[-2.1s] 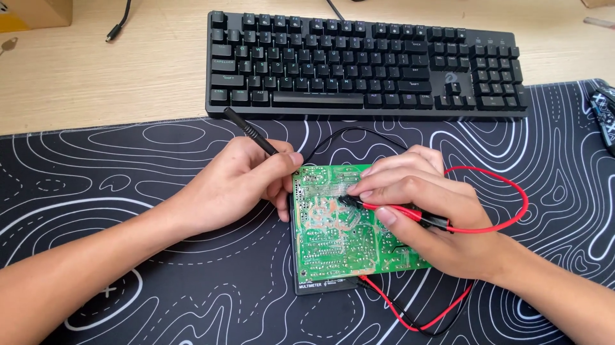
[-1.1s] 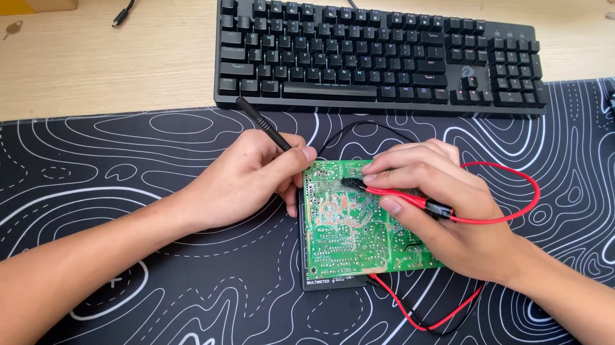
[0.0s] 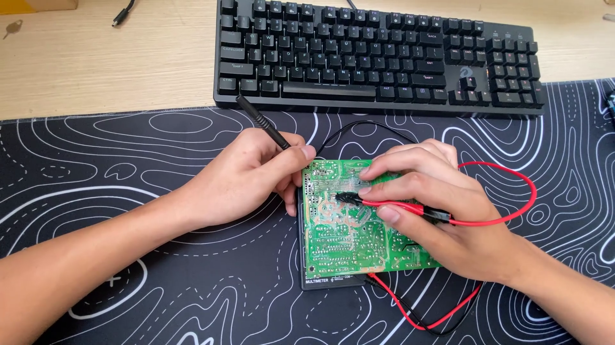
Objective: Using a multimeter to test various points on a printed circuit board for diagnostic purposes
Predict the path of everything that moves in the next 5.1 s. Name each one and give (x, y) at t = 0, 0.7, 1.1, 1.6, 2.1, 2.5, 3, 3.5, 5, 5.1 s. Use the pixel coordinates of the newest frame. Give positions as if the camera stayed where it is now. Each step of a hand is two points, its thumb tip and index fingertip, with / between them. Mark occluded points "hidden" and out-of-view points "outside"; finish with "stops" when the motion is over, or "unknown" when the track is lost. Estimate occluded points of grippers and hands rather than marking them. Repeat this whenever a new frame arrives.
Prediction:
red multimeter probe: (396, 206) (393, 204) (392, 202) (397, 210) (402, 220) (405, 221) (407, 221) (410, 225) (421, 212) (422, 210)
left hand: (313, 149)/(294, 193) (315, 151)/(294, 195) (314, 150)/(295, 193) (312, 151)/(290, 198) (312, 151)/(290, 198) (312, 152)/(288, 199) (311, 151)/(288, 199) (311, 152)/(288, 200) (312, 151)/(289, 205) (313, 151)/(294, 204)
right hand: (383, 211)/(365, 200) (382, 209)/(363, 199) (380, 207)/(361, 197) (384, 213)/(365, 206) (389, 221)/(369, 218) (391, 221)/(370, 220) (394, 222)/(373, 222) (398, 225)/(376, 228) (405, 214)/(388, 162) (406, 212)/(388, 163)

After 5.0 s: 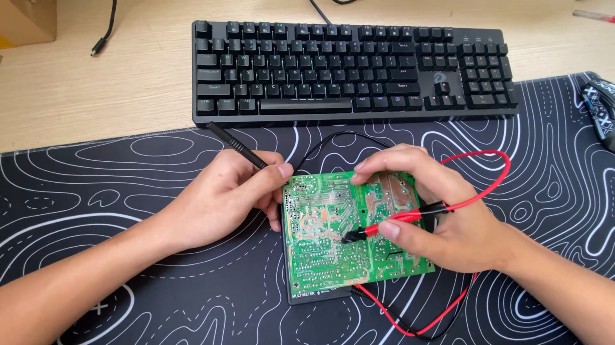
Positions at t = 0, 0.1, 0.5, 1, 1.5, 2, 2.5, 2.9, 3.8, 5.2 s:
red multimeter probe: (397, 220) (398, 219) (400, 216) (405, 211) (412, 201) (414, 201) (415, 201) (419, 197) (419, 208) (428, 193)
right hand: (381, 224)/(363, 173) (383, 221)/(363, 174) (384, 218)/(365, 175) (388, 213)/(368, 175) (391, 197)/(378, 174) (392, 202)/(378, 171) (393, 202)/(380, 172) (397, 199)/(384, 169) (394, 208)/(368, 194) (408, 187)/(394, 178)

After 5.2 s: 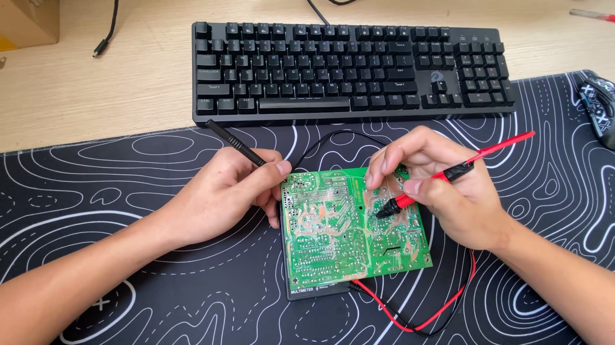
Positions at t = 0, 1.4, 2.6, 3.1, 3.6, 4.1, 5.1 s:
red multimeter probe: (424, 188) (435, 173) (452, 176) (447, 152) (436, 164) (430, 161) (419, 161)
left hand: (288, 164)/(271, 216) (289, 165)/(274, 214) (288, 162)/(258, 220) (289, 163)/(271, 203) (290, 160)/(270, 208) (289, 158)/(284, 196) (290, 160)/(286, 198)
right hand: (404, 183)/(391, 174) (413, 165)/(406, 164) (428, 166)/(416, 184) (426, 143)/(417, 169) (416, 156)/(404, 168) (411, 149)/(396, 161) (402, 156)/(387, 159)

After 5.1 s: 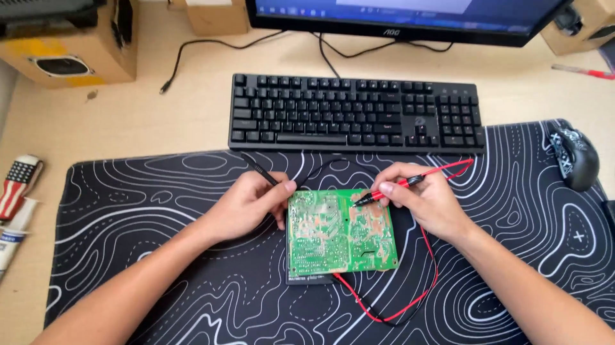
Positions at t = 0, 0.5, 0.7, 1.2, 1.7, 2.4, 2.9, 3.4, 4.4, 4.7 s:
red multimeter probe: (389, 190) (386, 191) (390, 193) (388, 206) (379, 218) (367, 221) (361, 214) (359, 213) (361, 211) (365, 211)
left hand: (294, 182)/(289, 209) (294, 189)/(288, 208) (299, 195)/(276, 229) (293, 184)/(288, 210) (292, 177)/(278, 222) stops
right hand: (376, 185)/(367, 186) (374, 183)/(366, 187) (379, 190)/(371, 190) (377, 205)/(363, 203) (371, 218)/(358, 212) (362, 221)/(347, 214) (355, 217)/(346, 205) stops

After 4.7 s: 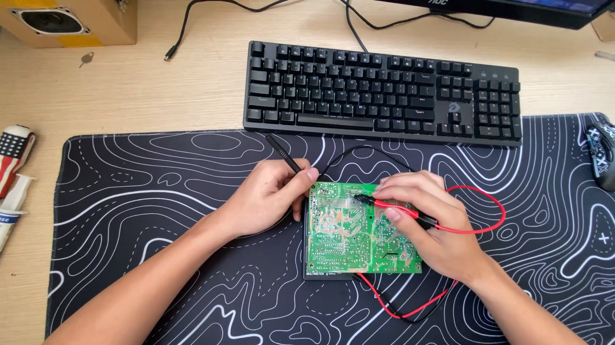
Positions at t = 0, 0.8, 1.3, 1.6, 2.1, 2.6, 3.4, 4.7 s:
red multimeter probe: (397, 210) (397, 209) (397, 209) (395, 210) (393, 212) (391, 212) (386, 220) (368, 250)
right hand: (389, 212)/(377, 199) (389, 212)/(377, 197) (390, 212)/(376, 198) (388, 213)/(375, 199) (384, 214)/(370, 202) (384, 214)/(370, 202) (378, 222)/(361, 209) (359, 255)/(346, 237)

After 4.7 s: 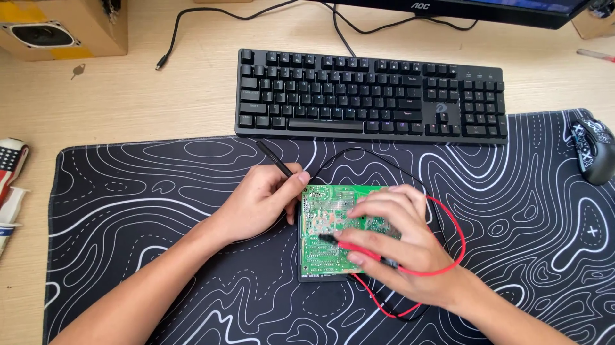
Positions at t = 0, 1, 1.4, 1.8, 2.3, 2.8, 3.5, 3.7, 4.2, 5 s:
red multimeter probe: (360, 250) (359, 263) (361, 264) (363, 267) (365, 269) (368, 270) (378, 272) (380, 272) (383, 272) (399, 262)
right hand: (351, 255)/(339, 238) (351, 263)/(337, 251) (353, 264)/(337, 252) (354, 265)/(338, 253) (356, 269)/(340, 260) (357, 269)/(344, 261) (368, 271)/(354, 266) (370, 269)/(355, 266) (373, 270)/(357, 267) (386, 259)/(374, 256)

